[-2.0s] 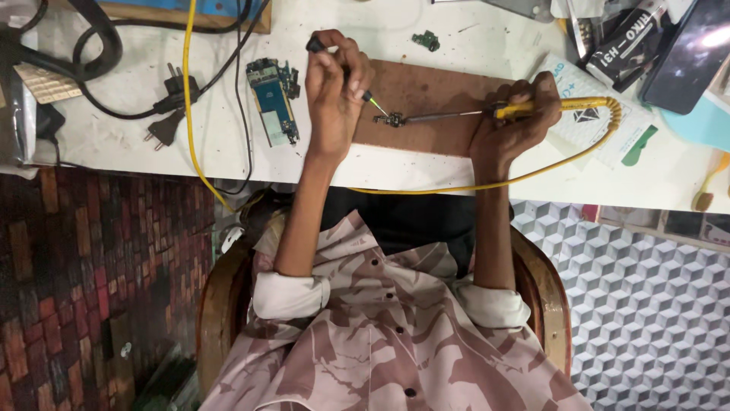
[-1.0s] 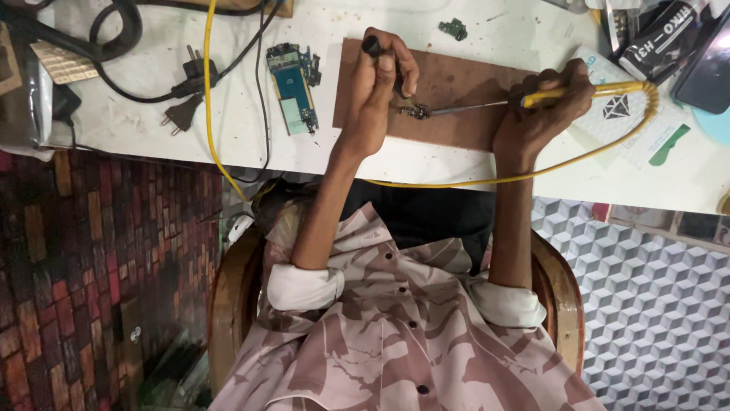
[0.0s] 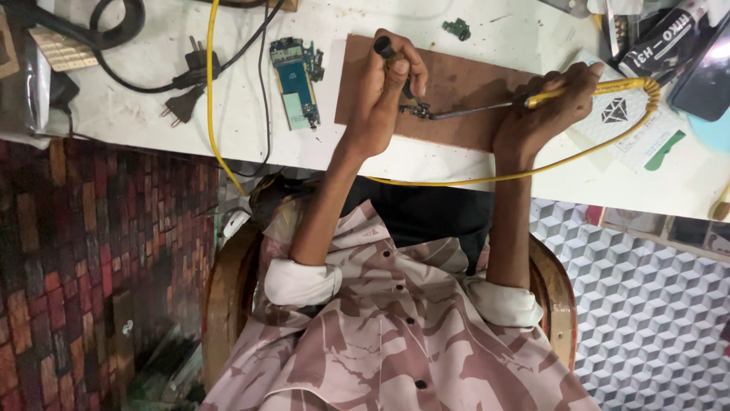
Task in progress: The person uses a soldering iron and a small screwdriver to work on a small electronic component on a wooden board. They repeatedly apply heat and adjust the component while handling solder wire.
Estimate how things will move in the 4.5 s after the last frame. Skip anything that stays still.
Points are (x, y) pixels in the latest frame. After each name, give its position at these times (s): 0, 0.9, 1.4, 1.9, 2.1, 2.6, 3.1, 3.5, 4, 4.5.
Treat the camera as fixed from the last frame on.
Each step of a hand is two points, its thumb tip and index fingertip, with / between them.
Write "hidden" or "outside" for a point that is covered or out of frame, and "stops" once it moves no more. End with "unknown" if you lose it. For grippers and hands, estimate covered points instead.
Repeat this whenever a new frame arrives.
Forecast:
yellow soldering iron: (543, 98) (540, 100) (539, 99) (539, 101) (537, 101) (537, 99) (538, 101) (545, 97) (559, 84) (553, 77)
small black and green screwdriver: (397, 71) (396, 74) (396, 72) (402, 74) (403, 75) (402, 77) (408, 76) (407, 75) (432, 76) (418, 94)
small electronic component: (419, 111) (417, 112) (418, 111) (422, 112) (420, 113) (421, 114) (425, 116) (445, 105) stops
left hand: (401, 64)/(415, 68) (404, 64)/(416, 70) (405, 60)/(416, 65) (412, 62)/(419, 68) (413, 63)/(419, 67) (414, 62)/(420, 67) (420, 63)/(423, 70) (420, 62)/(425, 67) (428, 86)/(435, 76) (417, 99)/(443, 73)
right hand: (604, 73)/(564, 90) (601, 76)/(566, 88) (598, 75)/(560, 91) (602, 73)/(562, 93) (599, 73)/(561, 90) (595, 72)/(559, 93) (593, 72)/(559, 92) (603, 83)/(567, 92) (618, 72)/(580, 80) (618, 53)/(574, 68)

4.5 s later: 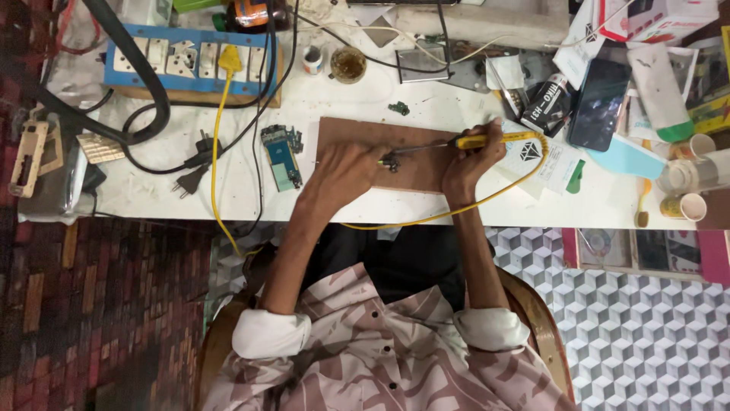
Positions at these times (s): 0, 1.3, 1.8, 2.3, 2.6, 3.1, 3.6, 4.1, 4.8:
yellow soldering iron: (469, 142) (478, 131) (476, 132) (453, 105) (440, 84) (431, 87) (430, 81) (423, 75) (404, 72)
small black and green screwdriver: (371, 160) (365, 267) (333, 260) (303, 231) (326, 216) (335, 195) (325, 201) (329, 158) (329, 154)
left hand: (370, 163)/(386, 144) (412, 248)/(418, 237) (383, 250)/(376, 247) (324, 205)/(313, 224) (332, 190)/(342, 195) (365, 173)/(354, 194) (349, 178)/(352, 172) (306, 143)/(328, 140) (323, 150)/(341, 139)
right hand: (504, 120)/(481, 134) (512, 127)/(484, 131) (511, 126)/(483, 132) (472, 101)/(460, 107) (445, 83)/(445, 86) (430, 87)/(432, 86) (431, 86)/(432, 79) (427, 84)/(429, 74) (408, 74)/(405, 71)

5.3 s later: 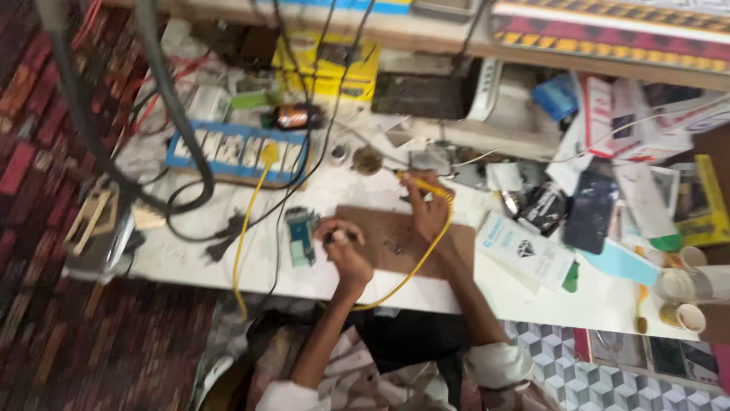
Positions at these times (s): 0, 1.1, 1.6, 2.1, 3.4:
yellow soldering iron: (408, 178) (414, 186) (409, 182) (409, 195) (425, 159)
left hand: (335, 234)/(344, 231) (352, 218)/(362, 236) (353, 219)/(362, 227) (352, 221)/(355, 224) (577, 230)/(581, 213)
right hand: (403, 180)/(401, 176) (409, 186)/(410, 179) (406, 186)/(408, 177) (407, 194)/(408, 186) (449, 169)/(449, 167)

